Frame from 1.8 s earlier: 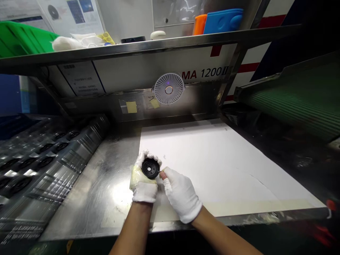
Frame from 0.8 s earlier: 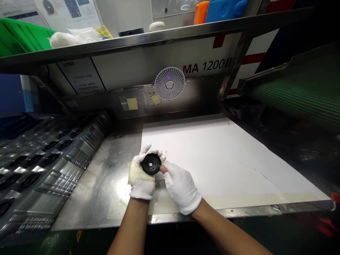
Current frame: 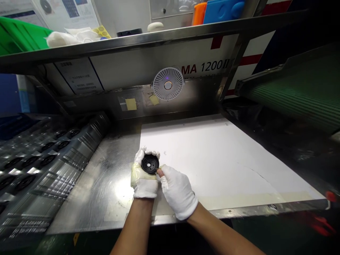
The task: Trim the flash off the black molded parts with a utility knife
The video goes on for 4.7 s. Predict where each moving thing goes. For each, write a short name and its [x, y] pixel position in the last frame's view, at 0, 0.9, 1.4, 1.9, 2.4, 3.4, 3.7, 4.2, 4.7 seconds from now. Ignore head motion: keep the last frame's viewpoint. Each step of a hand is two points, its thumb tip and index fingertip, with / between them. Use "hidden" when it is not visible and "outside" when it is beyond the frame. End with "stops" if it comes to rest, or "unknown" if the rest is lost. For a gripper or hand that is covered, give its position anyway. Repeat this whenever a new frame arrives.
round black molded plastic disc: [150, 164] [147, 167] [148, 166] [149, 166] [150, 167] [150, 168] [149, 166] [152, 143] [153, 147]
slim silver and black utility knife: [158, 170] [156, 176] [156, 174] [157, 175] [160, 170] [162, 169] [158, 176] [177, 129] [181, 139]
left hand: [145, 151]/[144, 149] [144, 153]/[145, 153] [142, 154]/[144, 150] [145, 153]/[144, 151] [146, 152]/[145, 150] [146, 155]/[149, 150] [147, 152]/[147, 150] [146, 130]/[150, 128] [149, 136]/[152, 134]
right hand: [161, 171]/[161, 177] [161, 175]/[160, 181] [158, 174]/[158, 180] [159, 175]/[159, 181] [162, 172]/[162, 179] [164, 172]/[164, 179] [160, 177]/[161, 186] [176, 134]/[174, 125] [176, 139]/[173, 134]

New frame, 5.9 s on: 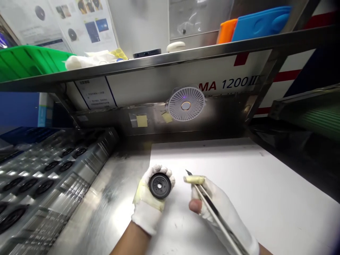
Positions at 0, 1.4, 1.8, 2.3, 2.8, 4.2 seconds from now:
round black molded plastic disc: [160, 186] [165, 191] [165, 192] [170, 197] [168, 193] [170, 200]
slim silver and black utility knife: [214, 210] [206, 199] [200, 200] [209, 199] [214, 201] [212, 205]
left hand: [157, 167]/[158, 169] [161, 172]/[166, 173] [163, 173]/[165, 173] [166, 175]/[169, 177] [164, 173]/[167, 174] [177, 192]/[175, 184]
right hand: [187, 198]/[187, 185] [187, 195]/[182, 191] [180, 199]/[179, 195] [184, 194]/[182, 191] [186, 194]/[184, 193] [183, 198]/[184, 197]

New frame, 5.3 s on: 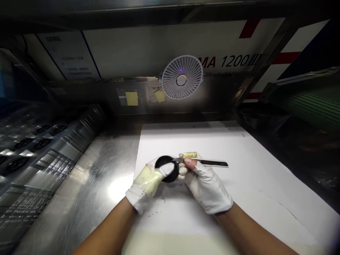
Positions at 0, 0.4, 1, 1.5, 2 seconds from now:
round black molded plastic disc: [166, 169] [167, 168] [166, 169] [166, 169] [173, 183]
slim silver and black utility knife: [202, 162] [200, 166] [204, 169] [201, 170] [202, 162]
left hand: [172, 162]/[177, 157] [173, 170]/[173, 162] [171, 172]/[172, 162] [172, 172]/[173, 164] [183, 188]/[187, 181]
right hand: [186, 159]/[185, 159] [184, 162]/[184, 163] [183, 165]/[182, 166] [183, 167]/[183, 170] [189, 160]/[187, 174]

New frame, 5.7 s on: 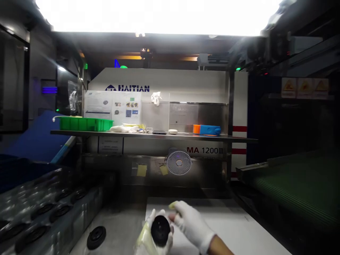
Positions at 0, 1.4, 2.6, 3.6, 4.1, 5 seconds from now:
slim silver and black utility knife: hidden [169, 231] [167, 238] [171, 238] [164, 246] [170, 241]
left hand: [155, 210]/[158, 208] [160, 211]/[160, 213] [156, 212]/[155, 215] [159, 212]/[160, 214] [156, 213]/[155, 213] [158, 216]/[159, 211]
right hand: [173, 217]/[171, 212] [173, 233]/[174, 246] [169, 239]/[170, 252] [173, 236]/[172, 248] [166, 247]/outside [173, 241]/[172, 251]

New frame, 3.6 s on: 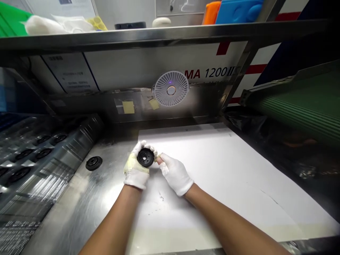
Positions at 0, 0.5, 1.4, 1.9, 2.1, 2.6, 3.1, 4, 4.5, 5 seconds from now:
slim silver and black utility knife: [157, 159] [151, 165] [157, 161] [156, 163] [157, 160] [158, 160] [155, 164] [156, 161] [156, 162] [155, 164]
right hand: [159, 158]/[159, 164] [152, 166]/[152, 171] [159, 161]/[159, 166] [158, 164]/[157, 168] [160, 162]/[161, 167] [160, 162]/[160, 166] [156, 165]/[157, 170] [159, 163]/[158, 168] stops

